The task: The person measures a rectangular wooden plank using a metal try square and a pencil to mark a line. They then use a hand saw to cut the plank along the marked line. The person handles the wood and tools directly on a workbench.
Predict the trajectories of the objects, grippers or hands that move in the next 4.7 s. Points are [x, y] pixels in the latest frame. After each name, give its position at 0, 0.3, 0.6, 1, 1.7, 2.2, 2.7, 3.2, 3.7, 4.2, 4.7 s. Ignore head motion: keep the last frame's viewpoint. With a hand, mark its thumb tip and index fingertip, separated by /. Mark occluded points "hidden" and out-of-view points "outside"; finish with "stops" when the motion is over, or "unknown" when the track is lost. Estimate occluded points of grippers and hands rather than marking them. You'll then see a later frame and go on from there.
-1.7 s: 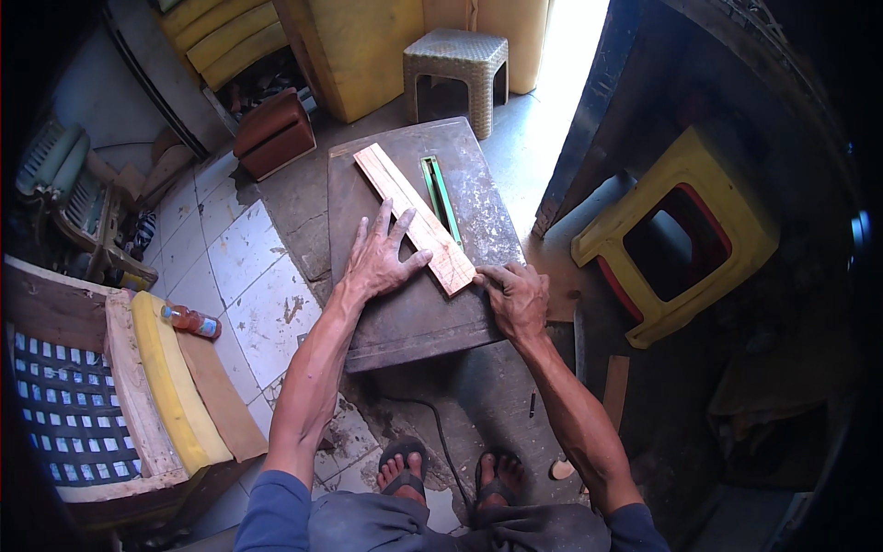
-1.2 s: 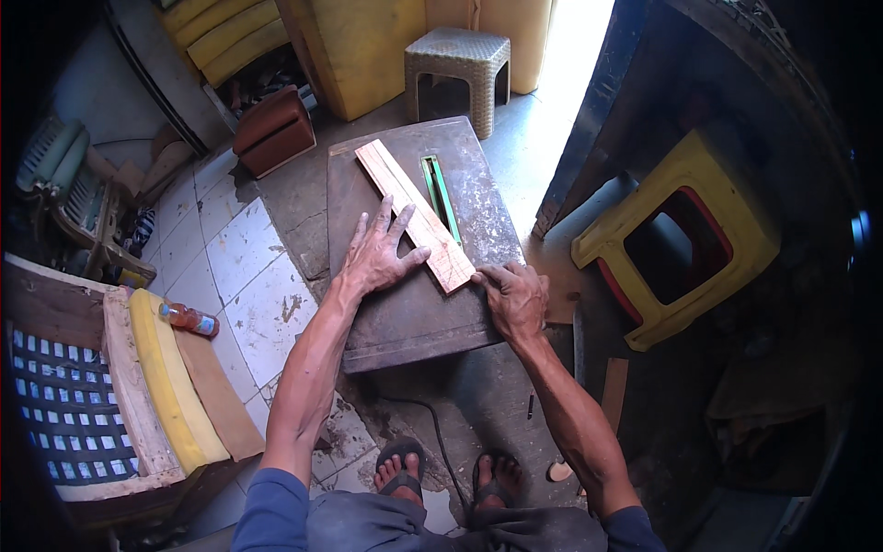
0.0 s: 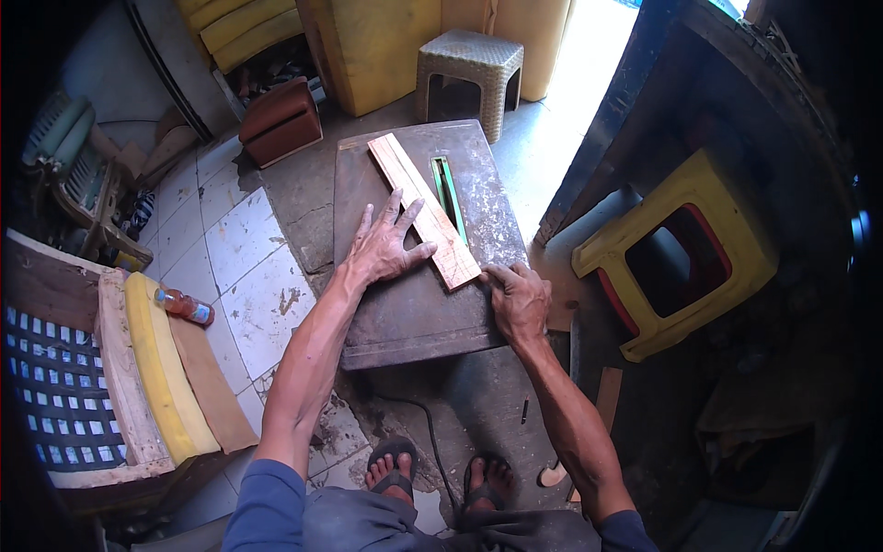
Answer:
right hand: [484, 277]/[487, 272] [483, 276]/[487, 270] [482, 275]/[487, 268] [481, 274]/[488, 267] [481, 271]/[486, 265] [497, 277]/[500, 275] [502, 279]/[503, 276] [512, 278]/[510, 272] [527, 278]/[524, 269] stops

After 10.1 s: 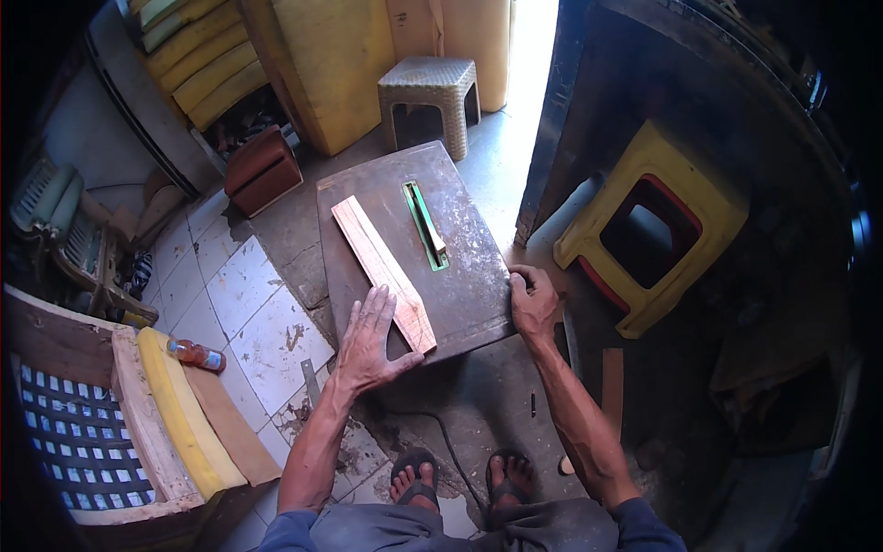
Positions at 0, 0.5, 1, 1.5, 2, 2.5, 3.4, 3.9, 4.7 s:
long wooden plank: [386, 273] [382, 287] [385, 286] [383, 289] [378, 315] [390, 357] [361, 342] [358, 336] [361, 359]
left hand: [423, 355]/[390, 291] [403, 354]/[389, 310] [381, 338]/[380, 306] [417, 368]/[423, 312] [437, 358]/[414, 308] [409, 376]/[390, 331] [387, 360]/[367, 313] [384, 354]/[366, 306] [392, 365]/[362, 329]
right hand: [519, 273]/[515, 268] [410, 369]/[419, 336] [423, 398]/[430, 368] [480, 438]/[481, 427] [499, 422]/[503, 413] [525, 419]/[532, 413] stops

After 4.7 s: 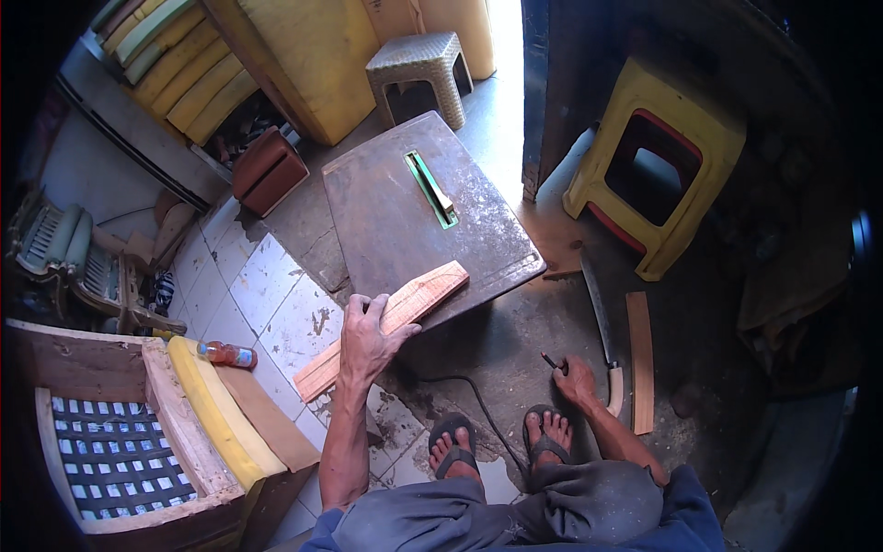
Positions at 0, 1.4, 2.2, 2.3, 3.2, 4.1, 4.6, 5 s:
long wooden plank: [384, 326] [404, 301] [386, 306] [387, 320] [443, 323] [444, 342] [448, 349] [460, 349]
black marking pen: [552, 363] [558, 365] [554, 362] [556, 365] hidden hidden hidden [435, 326]
left hand: [415, 328]/[382, 297] [371, 264]/[378, 267] [386, 274]/[391, 261] [406, 293]/[415, 274] [379, 288]/[359, 275] [373, 295]/[360, 287] [382, 301]/[368, 292] [393, 304]/[380, 296]
right hand: [558, 371]/[563, 365] [565, 376]/[571, 369] [566, 370]/[573, 366] [567, 369]/[573, 365] [580, 338]/[578, 320] [498, 364]/[497, 354] [505, 368]/[510, 348] [433, 298]/[428, 305]

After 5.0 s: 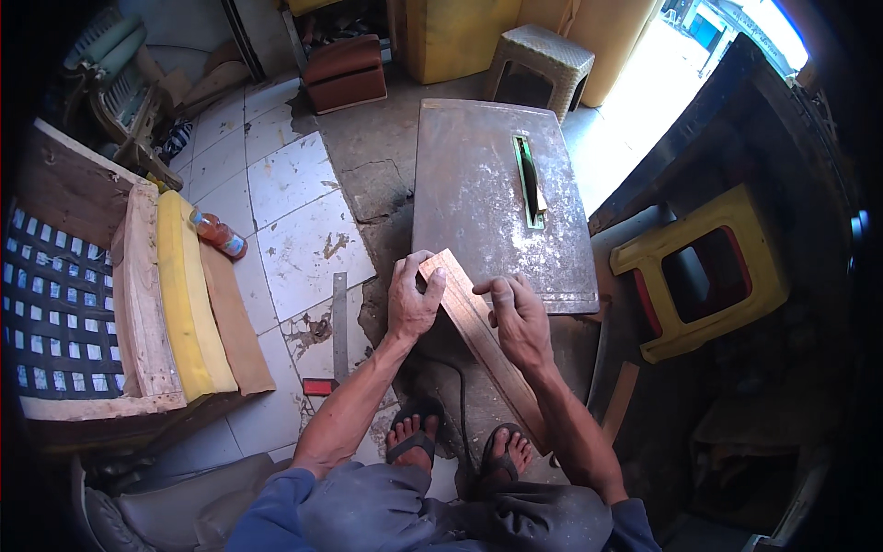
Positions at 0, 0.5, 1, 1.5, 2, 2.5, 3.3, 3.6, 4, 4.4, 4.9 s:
long wooden plank: [486, 345] [486, 348] [482, 360] [483, 362] [469, 353] [450, 350] [466, 406] stops
machete with wooden handle: [597, 370] [597, 370] [597, 370] [597, 370] [588, 384] [613, 380] [629, 326] [610, 333] [576, 342] [586, 324] [579, 334]
black marking pen: [491, 317] [487, 307] [467, 286] [495, 309] hidden hidden hidden hidden hidden hidden hidden
left hand: [441, 271]/[428, 255] [443, 273]/[435, 258] [448, 281]/[441, 266] [447, 277]/[440, 262] [428, 276]/[402, 274] [418, 283]/[405, 289] [478, 360]/[484, 361] [474, 356]/[480, 357] stops
right hand: [498, 289]/[483, 292] [488, 294]/[490, 283] [474, 278]/[469, 270] [499, 310]/[497, 297] [582, 422]/[598, 421] [589, 430]/[600, 429] [609, 407]/[613, 403] [604, 408]/[591, 412] [592, 410]/[579, 418] [597, 382]/[581, 391] [598, 392]/[582, 402]

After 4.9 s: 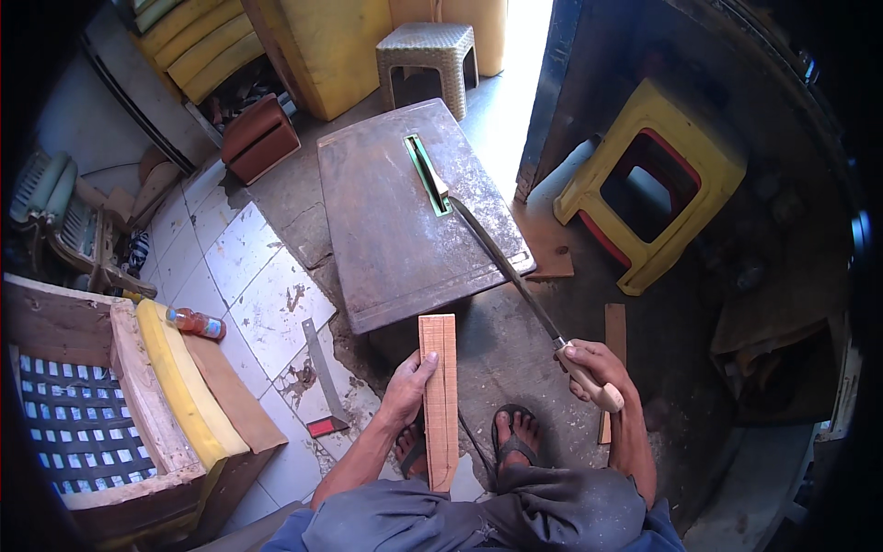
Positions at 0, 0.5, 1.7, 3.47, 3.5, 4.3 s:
long wooden plank: [440, 400] [438, 401] [382, 276] [378, 298] stops
machete with wooden handle: [528, 297] [530, 277] [528, 236] [405, 294] stops
small wood offcut: [440, 185] [444, 173] [449, 152] [511, 148] stops
left hand: [434, 354]/[443, 351] [431, 353]/[443, 352] [437, 287]/[437, 265] [358, 281]/[330, 260] [358, 281]/[330, 260] [357, 273]/[365, 262]
right hand: [568, 347]/[559, 362] [566, 332]/[557, 348] [566, 273]/[557, 287] [467, 347]/[477, 317] [466, 347]/[477, 317] [464, 336]/[471, 322]

